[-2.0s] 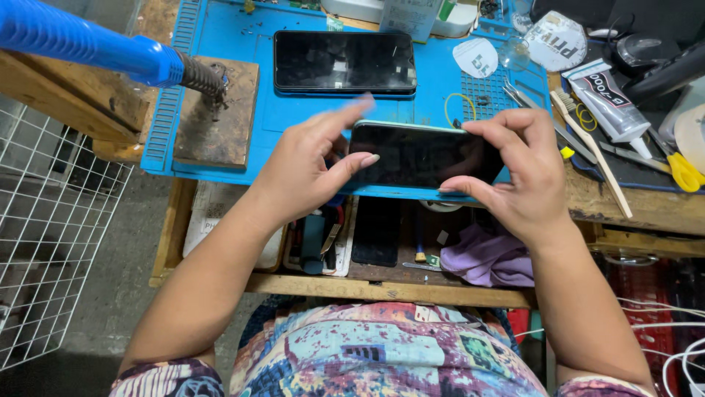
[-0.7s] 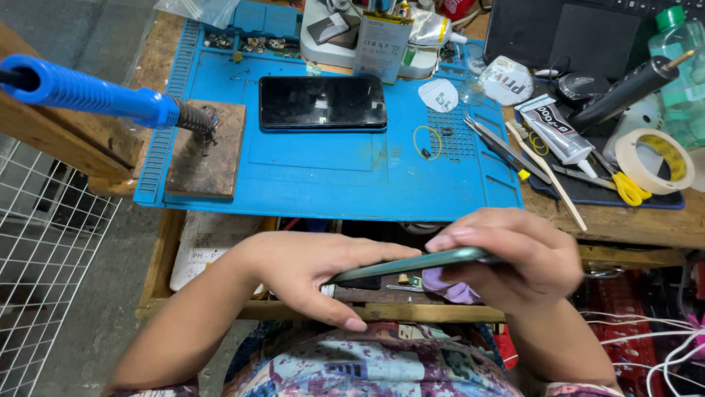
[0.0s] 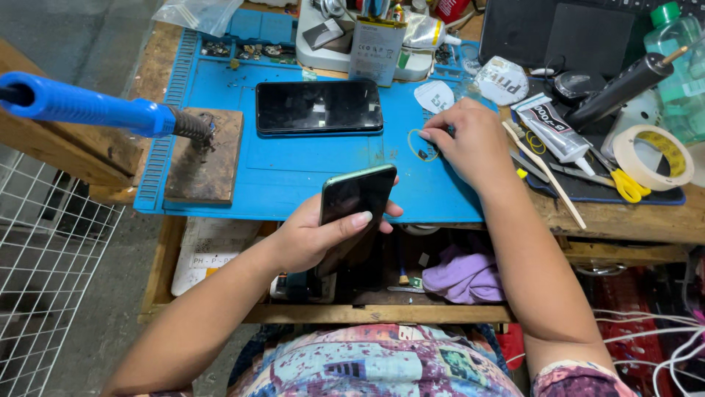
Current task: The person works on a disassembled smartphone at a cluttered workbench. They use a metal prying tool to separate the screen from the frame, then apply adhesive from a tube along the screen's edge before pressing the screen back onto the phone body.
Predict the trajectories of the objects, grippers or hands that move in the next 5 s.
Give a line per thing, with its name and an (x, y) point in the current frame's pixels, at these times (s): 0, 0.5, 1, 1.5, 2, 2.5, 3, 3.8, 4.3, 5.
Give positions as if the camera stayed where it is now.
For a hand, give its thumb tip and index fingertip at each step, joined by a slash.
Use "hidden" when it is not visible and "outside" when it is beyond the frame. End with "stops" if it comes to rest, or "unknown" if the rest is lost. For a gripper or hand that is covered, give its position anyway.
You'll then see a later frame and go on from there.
green-edged smartphone: (356, 215) (364, 221) (374, 234) (389, 240) (387, 229) (377, 228) (386, 241) (383, 230) stops
yellow rubber band: (423, 144) (462, 114) (395, 225) (368, 256) hidden hidden hidden hidden hidden hidden
left hand: (368, 218)/(392, 181) (375, 230)/(394, 213) (377, 256)/(397, 243) (373, 269)/(396, 262) (388, 248)/(407, 237) (388, 247)/(409, 216) (396, 255)/(415, 234) (389, 253)/(410, 225) (387, 252)/(407, 230) (388, 255)/(408, 235)
right hand: (425, 136)/(429, 127) (471, 106)/(471, 98) (393, 270)/(386, 198) (391, 273)/(369, 207) (464, 327)/(432, 292) (530, 314)/(516, 300) outside/(525, 393) (563, 318)/(549, 310) (558, 154)/(560, 147) (548, 139)/(554, 130)

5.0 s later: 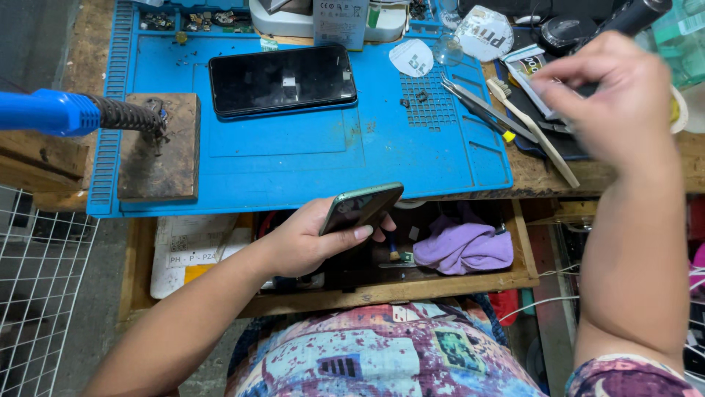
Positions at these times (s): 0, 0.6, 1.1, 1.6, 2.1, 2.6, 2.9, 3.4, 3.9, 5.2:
red rubber band: hidden hidden hidden hidden hidden (473, 138) (459, 143) stops
B-7000 glue tube: (533, 77) (542, 79) (673, 6) (543, 72) stops
masking tape roll: (676, 110) (676, 110) (676, 110) (676, 110) (676, 110) (676, 110) (676, 110) outside (652, 84) (652, 84)
right hand: (536, 90)/(542, 79) (534, 106)/(560, 71) (661, 45)/(698, 0) (567, 85)/(584, 70) (610, 68)/(620, 64) (489, 132)/(489, 121) (605, 111)/(618, 86) outside (619, 119)/(626, 107) (584, 139)/(587, 124)

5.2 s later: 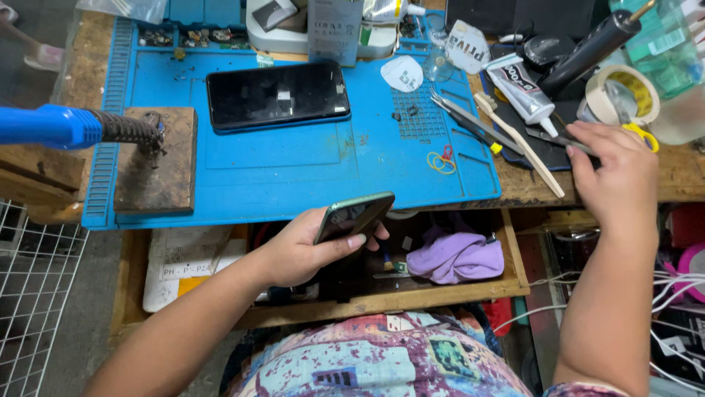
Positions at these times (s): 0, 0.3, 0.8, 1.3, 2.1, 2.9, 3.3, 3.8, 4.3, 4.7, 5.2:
yellow rubber band: (441, 162) (441, 162) (441, 162) (441, 162) (441, 162) (441, 162) (441, 162) (441, 162) (441, 162) (450, 150) (407, 173)
cream toothbrush: (520, 142) (520, 139) (681, 108) (589, 136) stops
right hand: (569, 149)/(571, 135) (542, 161)/(546, 151) (671, 156)/(678, 142) (617, 223)/(607, 208) (499, 337)/(500, 340) (500, 325)/(502, 320) (555, 290)/(546, 273) (552, 243)/(543, 221) (454, 181)/(458, 166) (470, 148)/(477, 142) (436, 193)/(433, 184)

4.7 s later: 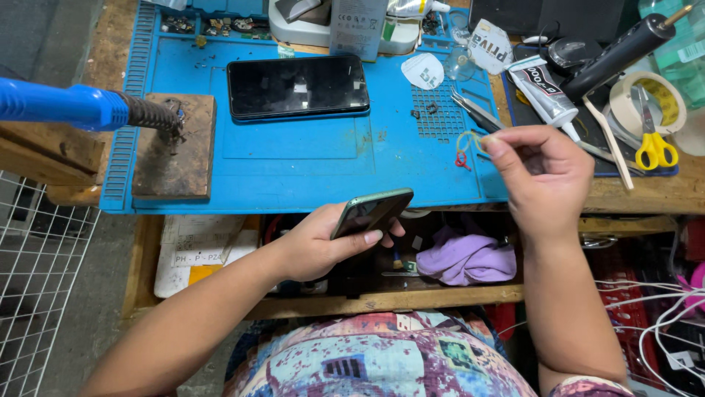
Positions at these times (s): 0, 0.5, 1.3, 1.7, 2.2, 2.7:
green-edged smartphone: (371, 215) (375, 215) (377, 219) (373, 220) (368, 225) (386, 254)
yellow rubber band: (470, 143) (427, 165) (437, 233) (432, 212) (407, 210) (364, 244)
left hand: (378, 238)/(399, 215) (380, 237)/(400, 213) (381, 243)/(406, 212) (381, 243)/(406, 207) (383, 248)/(407, 215) (378, 275)/(400, 260)
right hand: (490, 142)/(498, 137) (455, 186)/(452, 177) (431, 208)/(423, 194) (451, 201)/(438, 180) (399, 245)/(402, 206) (405, 266)/(362, 240)

